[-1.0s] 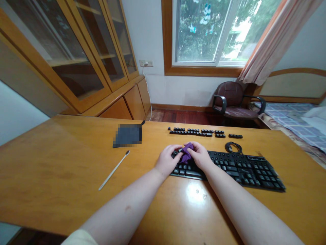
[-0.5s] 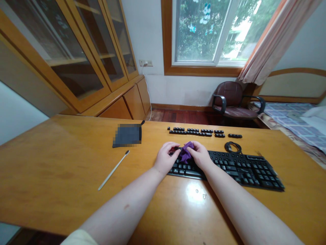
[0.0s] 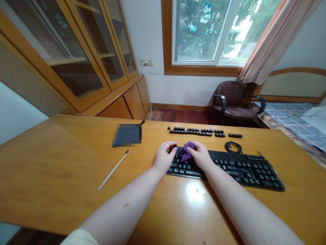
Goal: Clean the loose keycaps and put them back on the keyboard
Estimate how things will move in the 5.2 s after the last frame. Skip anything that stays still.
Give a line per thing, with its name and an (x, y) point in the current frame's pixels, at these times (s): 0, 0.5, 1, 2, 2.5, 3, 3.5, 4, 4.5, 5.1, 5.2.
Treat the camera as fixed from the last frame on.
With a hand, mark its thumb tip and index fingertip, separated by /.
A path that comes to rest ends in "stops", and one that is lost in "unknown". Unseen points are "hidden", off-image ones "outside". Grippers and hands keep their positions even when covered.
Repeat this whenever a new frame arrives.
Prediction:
left hand: (175, 148)/(177, 144) (174, 145)/(175, 142) (176, 149)/(175, 141) (172, 147)/(174, 147) (173, 150)/(175, 148) (173, 151)/(175, 149) (173, 152)/(174, 150) (172, 152)/(175, 151) (172, 151)/(174, 152) (171, 149)/(174, 146) (171, 149)/(174, 145)

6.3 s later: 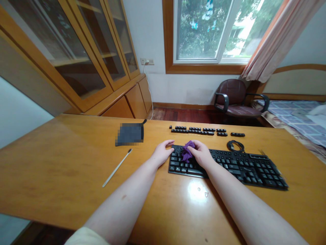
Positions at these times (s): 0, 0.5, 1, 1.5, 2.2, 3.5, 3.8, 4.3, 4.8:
black keycap: (172, 131) (172, 131) (173, 131) (181, 146) (184, 146) hidden (185, 146) stops
left hand: (172, 148)/(174, 141) (172, 132)/(172, 129) (172, 133)/(173, 132) (179, 148)/(179, 146) (183, 148)/(182, 147) (184, 149)/(184, 147) (185, 151)/(185, 145) (184, 149)/(184, 141) (183, 149)/(182, 143)

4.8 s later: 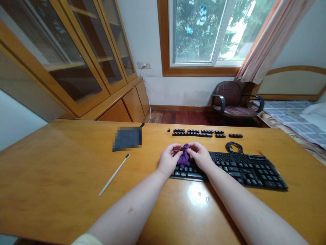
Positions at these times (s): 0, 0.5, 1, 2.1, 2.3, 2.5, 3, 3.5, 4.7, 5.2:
purple cleaning cloth: (184, 157) (185, 157) (185, 158) (189, 161) stops
left hand: (182, 152)/(181, 146) (183, 152)/(181, 147) (183, 153)/(181, 149) (181, 155)/(183, 149) (182, 155)/(185, 150) (182, 156)/(186, 149) (183, 157)/(187, 150) (181, 153)/(184, 149) (177, 152)/(179, 151) (177, 155)/(179, 152)
right hand: (186, 149)/(186, 148) (186, 151)/(184, 148) (184, 155)/(182, 152) (184, 155)/(184, 150) (183, 155)/(184, 151) (184, 155)/(185, 154) (184, 154)/(187, 155) (186, 149)/(186, 151) stops

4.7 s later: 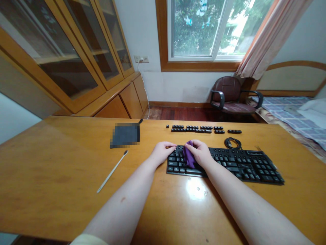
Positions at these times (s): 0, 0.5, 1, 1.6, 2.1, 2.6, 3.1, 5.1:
left hand: (175, 148)/(177, 147) (175, 151)/(178, 149) (176, 151)/(178, 150) (176, 147)/(177, 144) (176, 147)/(178, 147) (177, 146)/(179, 147) (177, 147)/(179, 148) (165, 135)/(167, 133)

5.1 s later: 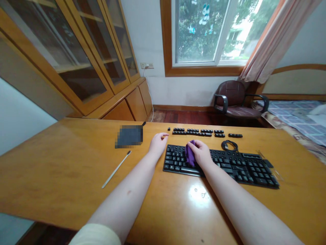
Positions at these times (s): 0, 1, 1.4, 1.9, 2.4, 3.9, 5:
black keycap: (173, 133) (171, 135) (181, 147) hidden hidden hidden (179, 146)
left hand: (167, 137)/(169, 135) (171, 137)/(171, 135) (180, 148)/(180, 146) (179, 148)/(181, 146) (179, 147)/(181, 146) (181, 149)/(182, 147) (181, 148)/(179, 142)

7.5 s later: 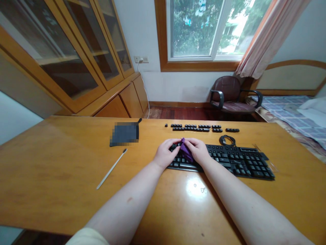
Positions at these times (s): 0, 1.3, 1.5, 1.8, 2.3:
right hand: (185, 142)/(181, 141) (181, 149)/(181, 142) (183, 145)/(182, 141) (189, 138)/(189, 134) (187, 139)/(187, 136)

